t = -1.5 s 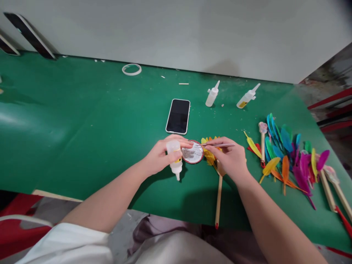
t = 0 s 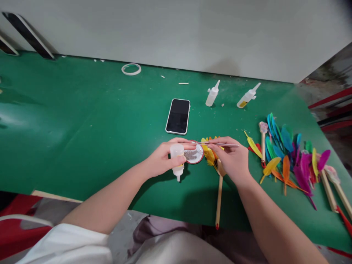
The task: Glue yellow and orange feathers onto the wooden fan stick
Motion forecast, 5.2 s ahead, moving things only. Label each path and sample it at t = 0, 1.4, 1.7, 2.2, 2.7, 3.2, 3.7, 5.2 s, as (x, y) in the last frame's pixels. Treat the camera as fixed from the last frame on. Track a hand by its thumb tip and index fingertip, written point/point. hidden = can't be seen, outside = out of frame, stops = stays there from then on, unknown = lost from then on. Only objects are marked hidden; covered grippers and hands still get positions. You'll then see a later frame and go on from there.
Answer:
white glue bottle with yellow label: (177, 159) (236, 112) (235, 112) (232, 117) (240, 113) (235, 114) (245, 118) (209, 96)
metal tweezers: (219, 144) (313, 174) (309, 172) (313, 171) (314, 175) (316, 181) (318, 179) outside
left hand: (188, 159)/(198, 148) (236, 53)/(239, 112) (242, 55)/(237, 110) (262, 107)/(229, 126) (257, 61)/(245, 117) (244, 65)/(242, 113) (251, 59)/(251, 118) (214, 102)/(207, 92)
right hand: (209, 144)/(208, 144) (293, 168)/(293, 164) (289, 168)/(288, 164) (290, 165)/(300, 163) (290, 168)/(297, 166) (290, 175)/(300, 172) (294, 172)/(297, 170) (341, 152)/(345, 154)

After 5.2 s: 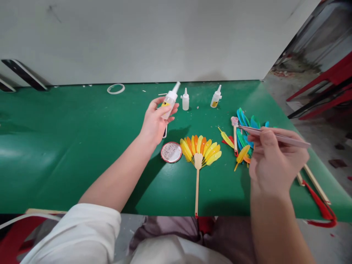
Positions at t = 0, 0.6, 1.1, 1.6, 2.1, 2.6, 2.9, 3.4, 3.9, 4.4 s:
white glue bottle with yellow label: (169, 103) (189, 111) (191, 113) (186, 116) stops
metal tweezers: (274, 136) (209, 140) stops
left hand: (173, 107)/(169, 100) (189, 119)/(186, 107) (188, 122)/(188, 111) (187, 124)/(186, 109) (187, 125)/(184, 102) (184, 135)/(192, 137) (186, 139)/(195, 142) stops
right hand: (261, 130)/(263, 131) (202, 140)/(202, 143) stops

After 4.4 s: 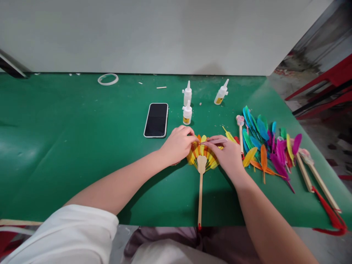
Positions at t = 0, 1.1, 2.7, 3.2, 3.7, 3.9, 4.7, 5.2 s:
metal tweezers: (212, 142) (214, 142) hidden hidden hidden (233, 137) (227, 141) (227, 141)

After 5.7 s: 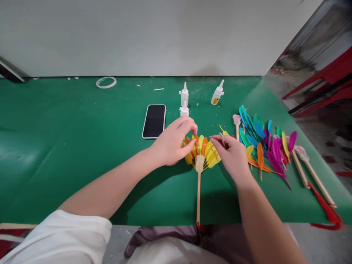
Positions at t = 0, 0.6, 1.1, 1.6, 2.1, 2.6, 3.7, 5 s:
metal tweezers: (223, 140) (224, 141) (224, 141) (237, 169) (226, 162) (230, 164) (241, 177) (232, 169)
left hand: (193, 140)/(194, 137) (202, 137)/(196, 127) (204, 142)/(202, 140) (208, 158)/(211, 164) (206, 163)/(206, 167) (207, 169)/(207, 171) (211, 183)/(205, 180) (207, 178)/(202, 178)
right hand: (213, 139)/(209, 139) (212, 141)/(210, 141) (214, 140)/(210, 141) (214, 161)/(223, 163) (209, 165)/(216, 159) (209, 170)/(214, 168) (210, 176)/(204, 175) (208, 176)/(210, 166)

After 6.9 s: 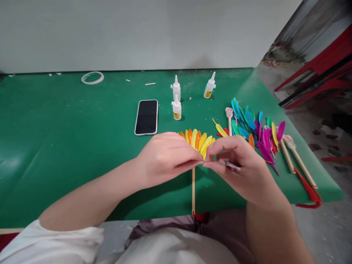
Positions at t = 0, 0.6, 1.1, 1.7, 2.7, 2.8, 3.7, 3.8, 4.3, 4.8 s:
metal tweezers: (230, 165) (227, 165) (231, 162) (239, 156) (233, 151) (234, 152) (237, 150) (237, 150) (265, 135) (300, 129)
left hand: (202, 162)/(200, 163) (203, 161)/(204, 163) (203, 164)/(205, 169) (202, 158)/(203, 160) (199, 161)/(201, 159) (199, 158)/(202, 160) (204, 149)/(194, 149) (205, 149)/(194, 148) (198, 146)/(195, 146) (182, 123)/(179, 126)
right hand: (208, 164)/(211, 156) (211, 163)/(209, 155) (207, 164)/(209, 157) (208, 157)/(205, 151) (200, 159)/(201, 154) (201, 160)/(201, 153) (208, 149)/(201, 145) (207, 149)/(200, 145) (241, 130)/(233, 128) (275, 120)/(266, 118)

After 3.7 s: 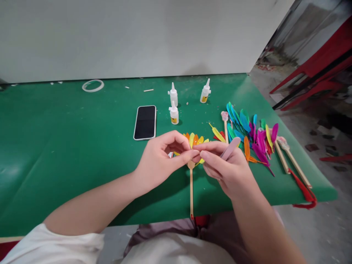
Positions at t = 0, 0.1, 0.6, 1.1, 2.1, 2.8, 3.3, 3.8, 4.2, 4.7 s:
metal tweezers: (228, 153) (229, 152) (255, 138) (288, 131) (285, 131) (283, 131) (283, 131) (283, 131) (283, 131) (286, 131)
left hand: (198, 152)/(189, 152) (199, 152)/(189, 152) (194, 149)/(191, 150) (178, 128)/(176, 131) (187, 144)/(189, 143) (187, 144)/(189, 142) (185, 141)/(189, 140) (186, 143)/(189, 142) (187, 143)/(189, 142) (173, 119)/(163, 106)
right hand: (202, 153)/(195, 149) (201, 152)/(195, 149) (233, 134)/(226, 132) (265, 123)/(257, 122) stops

